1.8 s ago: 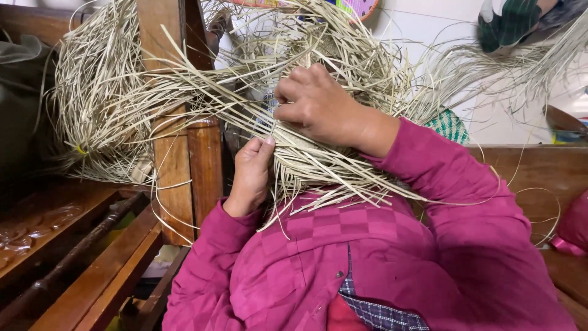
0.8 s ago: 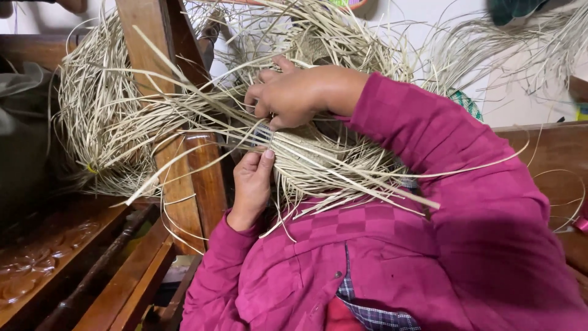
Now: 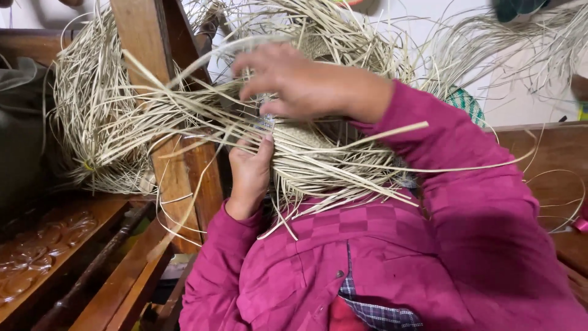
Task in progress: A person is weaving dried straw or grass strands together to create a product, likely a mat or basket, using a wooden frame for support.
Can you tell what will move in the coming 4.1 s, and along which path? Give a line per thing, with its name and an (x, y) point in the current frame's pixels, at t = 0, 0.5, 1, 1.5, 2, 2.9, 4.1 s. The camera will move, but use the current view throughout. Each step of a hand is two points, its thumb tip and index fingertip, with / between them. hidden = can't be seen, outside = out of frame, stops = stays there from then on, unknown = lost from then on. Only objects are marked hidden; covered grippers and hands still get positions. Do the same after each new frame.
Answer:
partly woven straw basket: (323, 124) (326, 118) (325, 114) (321, 114) (322, 115) (319, 114) (331, 109)
left hand: (269, 134)/(269, 122) (272, 134)/(276, 132) (273, 133)/(277, 130) (272, 133)/(277, 132) (272, 133)/(277, 130) (276, 130)/(281, 129) (271, 132)/(272, 129)
right hand: (263, 116)/(245, 103) (290, 119)/(298, 110) (288, 123)/(294, 107) (297, 139)/(285, 104) (298, 138)/(286, 104) (270, 130)/(270, 124) (276, 140)/(278, 135)

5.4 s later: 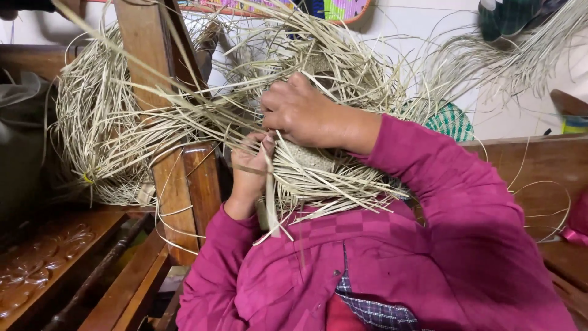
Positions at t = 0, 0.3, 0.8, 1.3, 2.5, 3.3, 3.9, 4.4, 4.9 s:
left hand: (271, 137)/(273, 140) (271, 133)/(276, 142) (272, 135)/(277, 140) (269, 134)/(274, 136) (269, 126)/(271, 134) (279, 134)/(270, 136) (217, 101)/(228, 113) (263, 154)/(264, 158) (268, 151)/(271, 158)
right hand: (275, 130)/(275, 127) (277, 140)/(281, 137) (270, 138)/(273, 135) (285, 142)/(288, 141) (283, 135)/(279, 130) (269, 142)/(273, 135) (300, 148)/(291, 149) (283, 151)/(286, 147) (285, 151)/(284, 143)

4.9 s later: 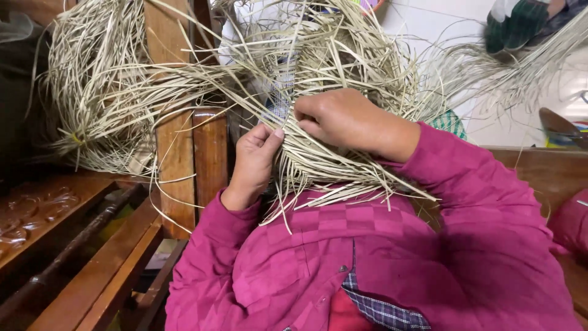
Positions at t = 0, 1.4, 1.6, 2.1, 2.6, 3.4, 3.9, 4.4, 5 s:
left hand: (282, 125)/(284, 133) (276, 140)/(281, 142) (275, 143)/(280, 144) (275, 139)/(282, 135) (271, 137)/(277, 141) (273, 127)/(277, 132) (277, 127)/(278, 134) (275, 124)/(276, 129) (282, 124)/(283, 130)
right hand: (302, 125)/(301, 117) (276, 129)/(270, 126) (278, 139)/(277, 133) (284, 140)/(285, 133) (259, 129)/(263, 126) (282, 137)/(286, 134) (275, 125)/(281, 119) (290, 125)/(293, 131) (278, 119)/(279, 112)

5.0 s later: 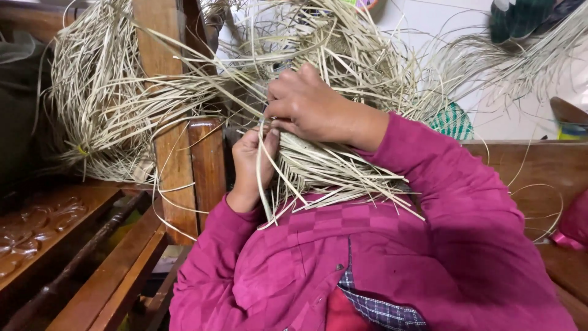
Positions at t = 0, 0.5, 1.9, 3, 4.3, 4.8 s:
left hand: (278, 129)/(279, 136) (277, 122)/(277, 129) (277, 121)/(279, 123) (292, 115)/(290, 116) (293, 102)/(290, 106) (281, 101)/(278, 115)
right hand: (273, 126)/(274, 118) (289, 133)/(291, 133) (269, 117)/(276, 115) (296, 134)/(298, 105) (329, 123)/(329, 125) (314, 110)/(325, 112)

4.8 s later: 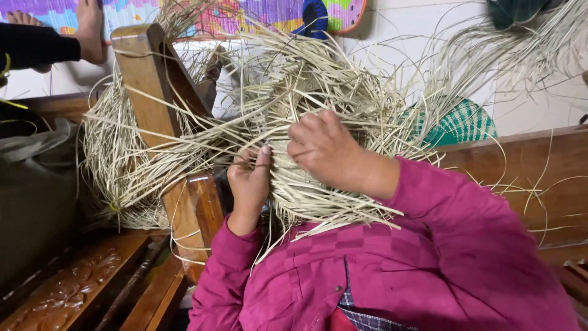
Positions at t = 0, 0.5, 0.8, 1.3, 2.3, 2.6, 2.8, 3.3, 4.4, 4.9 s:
partly woven straw basket: (320, 141) (318, 140) (317, 138) (313, 143) (316, 147) (319, 151) (316, 145) (311, 160) (307, 160) (315, 151)
left hand: (264, 145)/(265, 157) (259, 146)/(265, 159) (272, 144)/(271, 143) (275, 149)/(265, 148) (264, 140)/(270, 154) (265, 168)/(263, 168) (254, 182)/(253, 184) (253, 180)/(254, 181) (251, 188)/(256, 180) (249, 170)/(252, 180)
right hand: (289, 153)/(300, 153) (290, 170)/(303, 168) (293, 171)/(304, 168) (266, 155)/(265, 149) (252, 253)/(237, 244) (245, 256)/(245, 253) (247, 245)/(248, 246) (261, 258)/(235, 263) (252, 206)/(249, 198) (238, 244)/(240, 234)

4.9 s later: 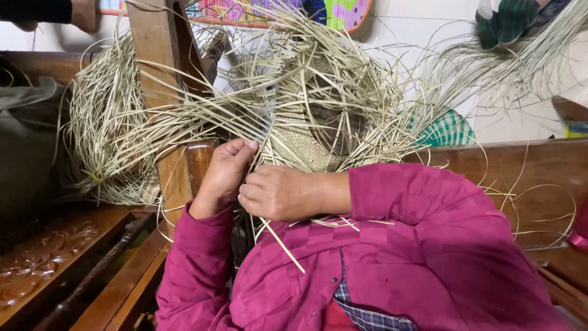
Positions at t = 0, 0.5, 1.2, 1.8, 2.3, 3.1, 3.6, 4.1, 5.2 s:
left hand: (253, 144)/(255, 154) (272, 129)/(270, 132) (268, 136)/(270, 135) (271, 132)/(270, 133) (270, 134)/(267, 136) (272, 130)/(272, 130) (268, 127)/(270, 131) (269, 128)/(269, 133) (272, 122)/(271, 120)
right hand: (243, 207)/(244, 200) (243, 205)/(246, 202) (253, 164)/(245, 174) (275, 130)/(272, 122) (266, 113)/(258, 122) (269, 135)/(276, 137) (267, 120)/(267, 125) (265, 117)/(274, 116) (255, 119)/(264, 118)

